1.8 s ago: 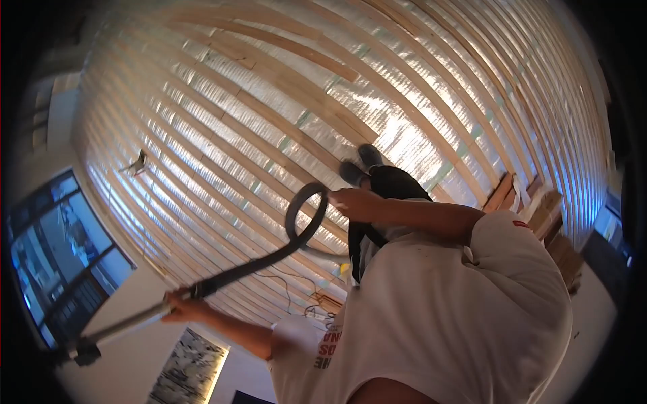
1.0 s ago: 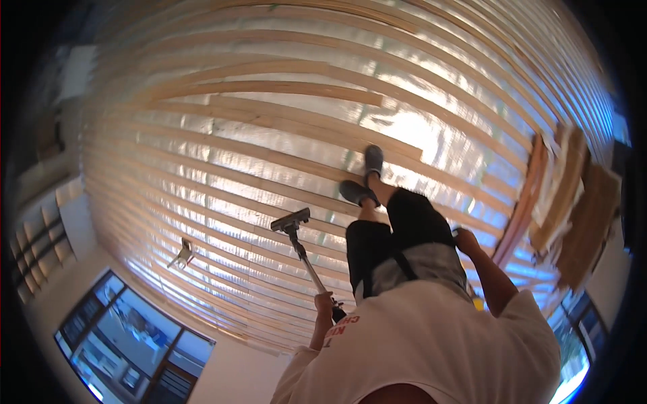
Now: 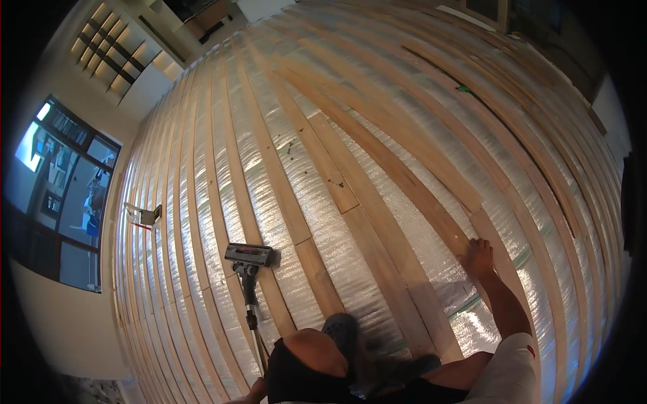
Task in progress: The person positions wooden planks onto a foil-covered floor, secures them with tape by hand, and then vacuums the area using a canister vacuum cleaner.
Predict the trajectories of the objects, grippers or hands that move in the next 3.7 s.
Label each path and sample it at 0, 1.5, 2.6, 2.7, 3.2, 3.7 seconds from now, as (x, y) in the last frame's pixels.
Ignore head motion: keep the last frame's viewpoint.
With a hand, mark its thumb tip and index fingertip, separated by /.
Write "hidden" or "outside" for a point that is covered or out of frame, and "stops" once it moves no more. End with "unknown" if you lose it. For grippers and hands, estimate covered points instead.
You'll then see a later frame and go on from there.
vacuum wand with floor nozzle and hose: (251, 313) (258, 275) stops
long golden-brown plank: (379, 151) (301, 203) (310, 214) (314, 214) (314, 208) (314, 208)
long light tan plank: (404, 131) (377, 140) (361, 133) stops
pale wooden plank: (389, 227) (389, 227) (388, 248) (394, 259) (418, 278) (428, 305)
left hand: (268, 387)/(262, 387) (312, 230)/(312, 236) (313, 225)/(309, 230) (314, 225)/(309, 230) (300, 211)/(293, 216) (405, 259)/(418, 253)
right hand: (463, 254)/(476, 240) (439, 226)/(457, 206) (395, 267)/(404, 240) (405, 295)/(419, 267) (444, 319)/(458, 301) (460, 371)/(473, 368)

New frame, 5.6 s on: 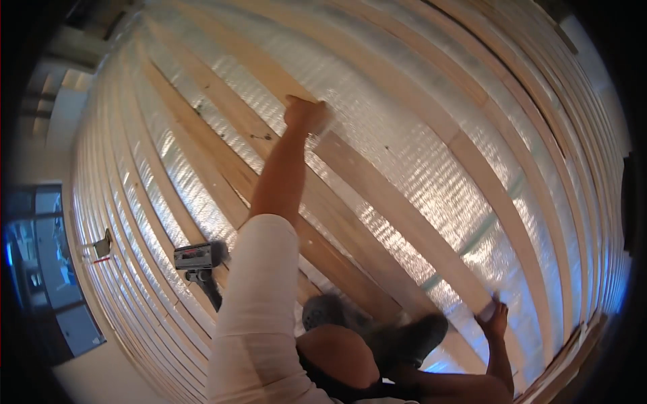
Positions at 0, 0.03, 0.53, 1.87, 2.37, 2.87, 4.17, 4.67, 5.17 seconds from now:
long light tan plank: (248, 56) (247, 57) (259, 63) (289, 76) (283, 79) (273, 52) (287, 66) (306, 92) (306, 79)
pale wooden plank: (404, 217) (402, 217) (415, 225) (447, 276) (449, 273) (432, 240) (446, 246) (443, 270) (448, 257)
left hand: (318, 103)/(281, 97) (320, 102)/(282, 96) (329, 115)/(289, 110) (308, 143)/(334, 124) (303, 137)/(328, 117) (310, 135)/(328, 115) (346, 116)/(325, 109) (312, 95)/(285, 101) (320, 92)/(289, 97)
right hand: (476, 317)/(496, 296) (478, 317)/(497, 296) (475, 322)/(494, 301) (462, 321)/(483, 303) (463, 317)/(484, 300) (469, 315)/(488, 295) (475, 318)/(493, 307) (461, 316)/(486, 298) (471, 309)/(494, 292)

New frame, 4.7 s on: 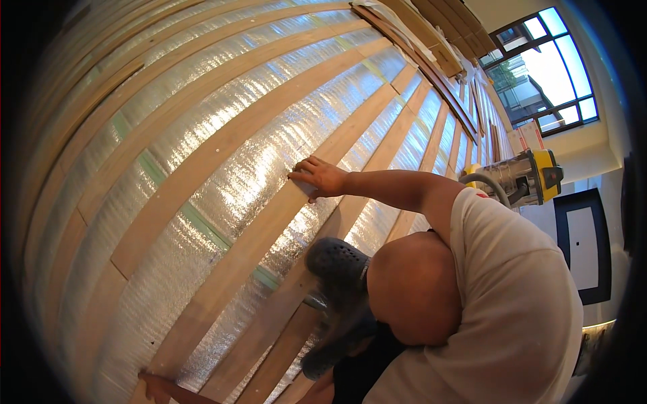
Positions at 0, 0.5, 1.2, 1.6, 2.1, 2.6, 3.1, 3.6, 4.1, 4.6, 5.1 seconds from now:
long light tan plank: (139, 396) (132, 401) hidden hidden hidden hidden hidden hidden outside stops
pale wooden plank: (261, 234) (246, 231) (243, 231) (270, 190) stops
pale wooden plank: (404, 78) (404, 78) (404, 78) (404, 78) (404, 78) (405, 75) (406, 64) (407, 66) (421, 62) hidden hidden
left hand: (134, 370)/(149, 391) (128, 362)/(144, 386) (126, 366)/(136, 395) (132, 369)/(140, 386) (251, 333)/(235, 329) (365, 239)/(350, 244) (364, 220)/(349, 227) (378, 228)/(364, 236) (401, 248)/(392, 257) (354, 326)/(352, 334) (437, 326)/(424, 341)
right hand: (314, 200)/(291, 174) (305, 189)/(285, 163) (303, 191)/(282, 164) (356, 164)/(356, 149) (397, 121)/(397, 127) (391, 92)/(392, 101) (386, 83)/(387, 94) (394, 90)/(393, 87) (396, 95)/(385, 81) (381, 92)/(374, 77) (372, 124)/(370, 130)

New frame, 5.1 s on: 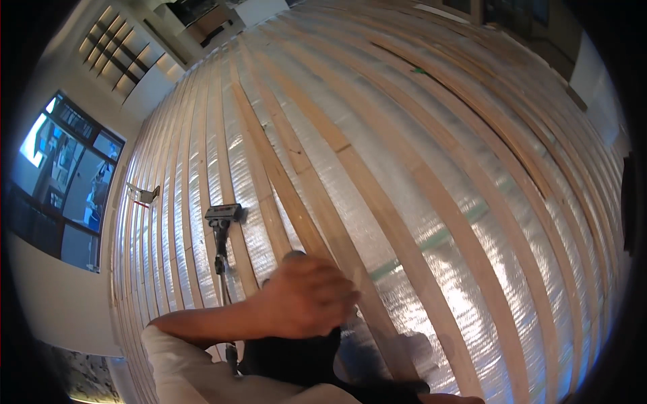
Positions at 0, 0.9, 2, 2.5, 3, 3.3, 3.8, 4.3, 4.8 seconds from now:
shorter beige plank: hidden (251, 47) (251, 47) (251, 47) (251, 47) (251, 47) (251, 47) (264, 52) (258, 48)
left hand: (343, 310)/(348, 292) (208, 259)/(216, 259) (158, 148)/(161, 153) (165, 71)/(166, 74) (186, 39)/(188, 43) (207, 32)/(210, 34) (252, 45)/(257, 44) (263, 51)/(269, 46) (259, 54)/(264, 48)
right hand: (458, 391)/(452, 391) (494, 286)/(496, 290) (266, 10)/(269, 12) (224, 64)/(230, 66) (230, 11)/(231, 14) (230, 35)/(231, 38) (255, 56)/(260, 56) (269, 58)/(275, 52) (261, 57)/(267, 50)

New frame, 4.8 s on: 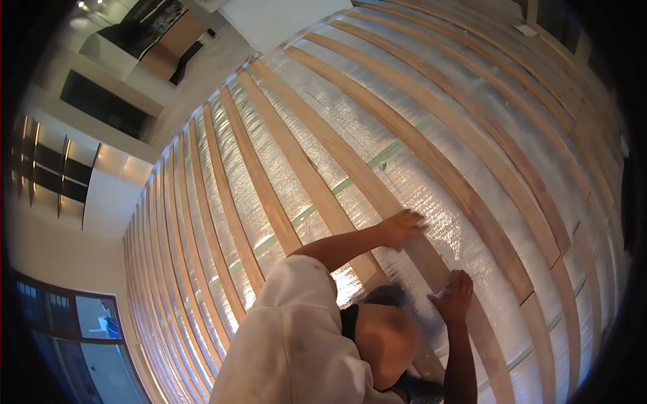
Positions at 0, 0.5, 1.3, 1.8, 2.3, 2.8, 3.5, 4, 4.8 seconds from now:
long light tan plank: (490, 353) (489, 361) (492, 367) (493, 375) (495, 374) (486, 367) (485, 382) (495, 383) (500, 383)
shorter beige plank: (349, 162) (352, 158) (359, 158) (364, 158) (361, 166) (354, 161) (402, 227) (408, 227) (414, 225)
left hand: (404, 247)/(422, 227) (388, 227)/(374, 190) unknown
right hand: (435, 299)/(458, 275) (435, 294)/(455, 274) (437, 293)/(459, 271) (438, 291)/(459, 272) (436, 294)/(457, 273) (433, 292)/(455, 274) (479, 342)/(495, 348) (495, 358)/(493, 380) (496, 356)/(496, 376)

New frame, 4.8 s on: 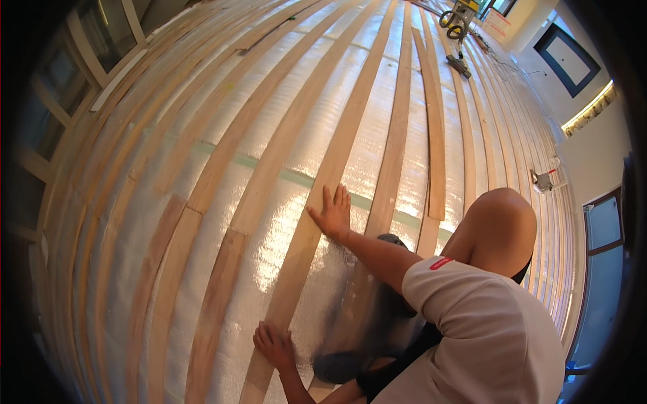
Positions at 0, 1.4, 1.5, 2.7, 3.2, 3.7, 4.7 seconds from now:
reddish-brown plank: (145, 283) (145, 283) (145, 283) (145, 283) (145, 283) (165, 325) (141, 315)
left hand: (289, 332)/(269, 324) (294, 335)/(267, 325) (294, 335)/(266, 325) (235, 342)/(220, 331) (193, 323)/(181, 315) (170, 278)/(156, 260) (144, 292)/(127, 280)
right hand: (312, 208)/(330, 186) (431, 187)/(438, 188) (435, 194)/(441, 197) (379, 209)/(389, 213) (377, 186)/(389, 191) (402, 146)/(409, 150) (180, 196)/(159, 192)

